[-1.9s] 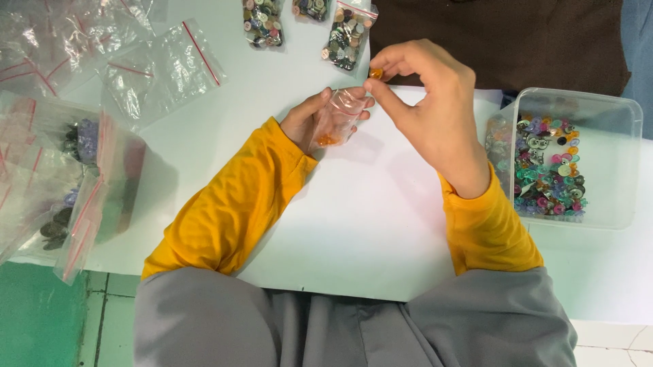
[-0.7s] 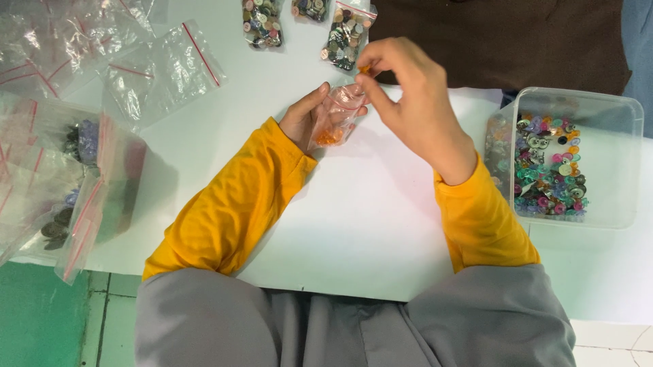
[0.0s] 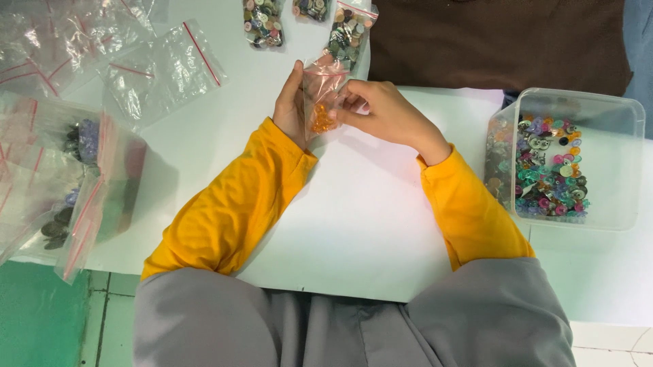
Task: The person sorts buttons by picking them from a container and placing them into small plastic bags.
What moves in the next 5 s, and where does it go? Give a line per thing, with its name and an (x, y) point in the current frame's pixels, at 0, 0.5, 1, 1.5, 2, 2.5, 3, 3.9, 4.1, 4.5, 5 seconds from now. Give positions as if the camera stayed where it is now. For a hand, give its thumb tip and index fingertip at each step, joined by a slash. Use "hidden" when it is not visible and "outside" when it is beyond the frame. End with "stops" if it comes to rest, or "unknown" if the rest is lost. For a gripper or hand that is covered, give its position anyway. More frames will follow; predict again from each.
small zip bag of orange buttons: (323, 97) (361, 81) (363, 83) (368, 77) (373, 79) (376, 82) (375, 81) (373, 81) (381, 84) (385, 92) (391, 94)
left hand: (298, 60)/(332, 56) (346, 100)/(345, 83) (354, 104)/(353, 92) (357, 114)/(356, 102) (363, 121)/(355, 109) (363, 122)/(358, 106) (368, 117)/(361, 99) (363, 118)/(356, 100) (365, 122)/(360, 107) (363, 125)/(361, 108) (366, 125)/(358, 112)
right hand: (330, 114)/(345, 114) (368, 95)/(366, 92) (364, 102)/(365, 102) (367, 104)/(367, 99) (366, 107)/(368, 99) (363, 111)/(366, 101) (365, 108)/(366, 98) (374, 100)/(373, 97) (363, 112)/(368, 102) (364, 113)/(366, 98) (362, 114)/(363, 107)

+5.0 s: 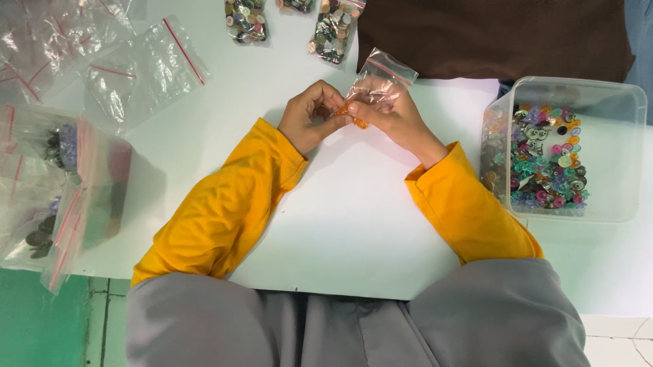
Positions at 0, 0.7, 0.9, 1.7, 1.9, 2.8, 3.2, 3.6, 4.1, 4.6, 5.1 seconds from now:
small zip bag of orange buttons: (377, 87) (379, 84) (370, 74) (347, 85) (344, 87) (346, 79) (347, 76) (342, 76) (344, 84) (347, 82) (355, 102)
left hand: (353, 120)/(344, 107) (349, 112)/(346, 103) (338, 100)/(333, 94) (350, 116)/(341, 107) (352, 118)/(339, 111) (344, 101)/(343, 96) (343, 102)/(343, 97) (337, 95)/(339, 92) (348, 115)/(344, 97) (351, 119)/(344, 99) (358, 140)/(354, 116)
right hand: (348, 108)/(349, 101) (353, 99)/(358, 86) (368, 94)/(364, 77) (350, 107)/(355, 88) (350, 110)/(356, 91) (345, 113)/(351, 100) (343, 116)/(349, 100) (346, 108)/(348, 95) (350, 105)/(354, 101) (355, 99)/(362, 95) (356, 102)/(359, 99)

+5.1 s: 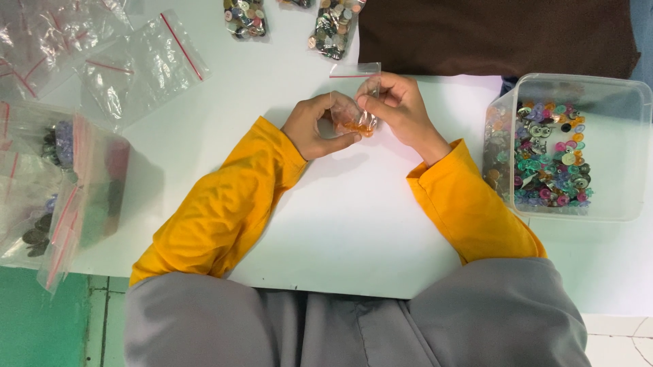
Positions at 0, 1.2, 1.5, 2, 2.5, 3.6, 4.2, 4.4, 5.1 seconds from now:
small zip bag of orange buttons: (355, 100) (347, 113) (348, 114) (344, 119) (345, 127) (298, 142) (82, 160) (29, 158) (266, 128)
clear plastic tub holding button bags: (60, 189) (60, 189) (60, 189) (60, 189) (60, 189) (60, 189) (63, 202) (81, 183) (263, 168)
bunch of filled red-striped zip bags: (42, 188) (42, 188) (42, 188) (42, 188) (42, 188) (42, 188) (64, 187) (83, 166) (289, 147)
left hand: (358, 138)/(354, 114) (327, 84)/(331, 97) (328, 86)/(330, 99) (338, 91)/(333, 99) (342, 98)/(337, 99) (296, 127)/(286, 109) outside outside (183, 125)/(199, 97)
right hand: (356, 100)/(358, 96) (363, 78)/(360, 95) (364, 80)/(359, 97) (353, 86)/(361, 106) (342, 99)/(347, 102) (306, 128)/(311, 125) (74, 146)/(91, 143) (31, 143)/(28, 136) (273, 130)/(268, 116)

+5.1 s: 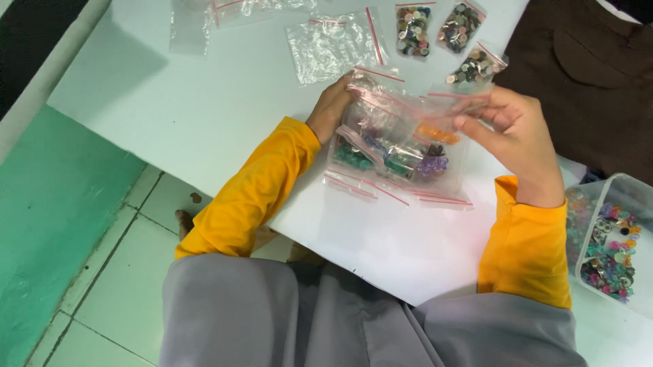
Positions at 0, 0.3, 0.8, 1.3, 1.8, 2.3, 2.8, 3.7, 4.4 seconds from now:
small zip bag of orange buttons: (447, 117) (459, 137) (503, 118) (509, 118) (463, 86) (409, 117) hidden hidden hidden
clear plastic tub holding button bags: (396, 151) (407, 156) (410, 148) (421, 153) stops
bunch of filled red-striped zip bags: (393, 148) (404, 163) (404, 163) (409, 169) (419, 180) (415, 186) (414, 193) (409, 189) (407, 189)
left hand: (355, 91)/(372, 76) (382, 87)/(387, 98) (362, 101)/(388, 94) (374, 132)/(386, 140) (392, 182)/(392, 178) (398, 185)/(387, 135) (361, 143)/(368, 155) (345, 150)/(361, 165) (401, 151)/(404, 163)
right hand: (454, 121)/(455, 109) (456, 146)/(461, 137) (500, 122)/(490, 121) (515, 127)/(517, 102) (463, 90)/(469, 89) (411, 121)/(403, 108) (403, 141)/(412, 145) (395, 139)/(383, 149) (436, 179)/(428, 163)

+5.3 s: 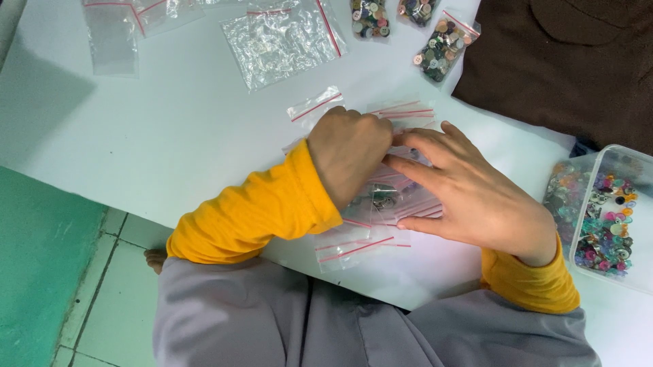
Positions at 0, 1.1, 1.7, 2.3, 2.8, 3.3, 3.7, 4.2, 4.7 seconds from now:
left hand: (363, 144)/(370, 158) (411, 204)/(385, 138) (380, 135)/(390, 138) (391, 144)/(397, 149) (381, 131)/(393, 134) (437, 163)/(426, 106) (380, 125)/(409, 109) (390, 134)/(415, 121) (386, 145)/(425, 127)
right hand: (398, 226)/(386, 166) (467, 176)/(444, 171) (428, 191)/(412, 166) (411, 192)/(406, 180) (437, 189)/(417, 182) (452, 162)/(442, 159) (444, 175)/(434, 174) (445, 180)/(426, 191) (407, 183)/(414, 182)

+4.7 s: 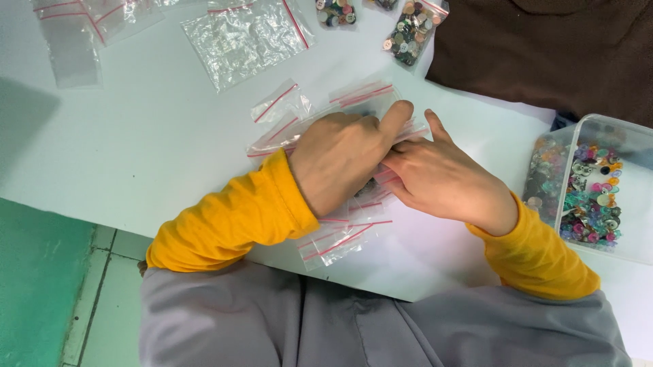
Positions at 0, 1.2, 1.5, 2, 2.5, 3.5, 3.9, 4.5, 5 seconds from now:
bunch of filled red-striped zip bags: (357, 179) (350, 168) (349, 167) (346, 166) (344, 169) (339, 174) (331, 177) (326, 175) (326, 177)
left hand: (355, 141)/(390, 120) (354, 98)/(337, 96) (352, 95)/(334, 106) (329, 54)/(329, 41) (285, 147)/(287, 122) (297, 185)/(289, 184) (299, 209)/(275, 198) (291, 204)/(292, 188) (294, 214)/(284, 184)
right hand: (382, 177)/(391, 175) (409, 151)/(416, 137) (411, 150)/(404, 122) (412, 165)/(421, 161) (416, 158)/(395, 143) (388, 156)/(388, 152) (388, 205)/(387, 195) (348, 194)/(337, 170) (332, 197)/(327, 180)

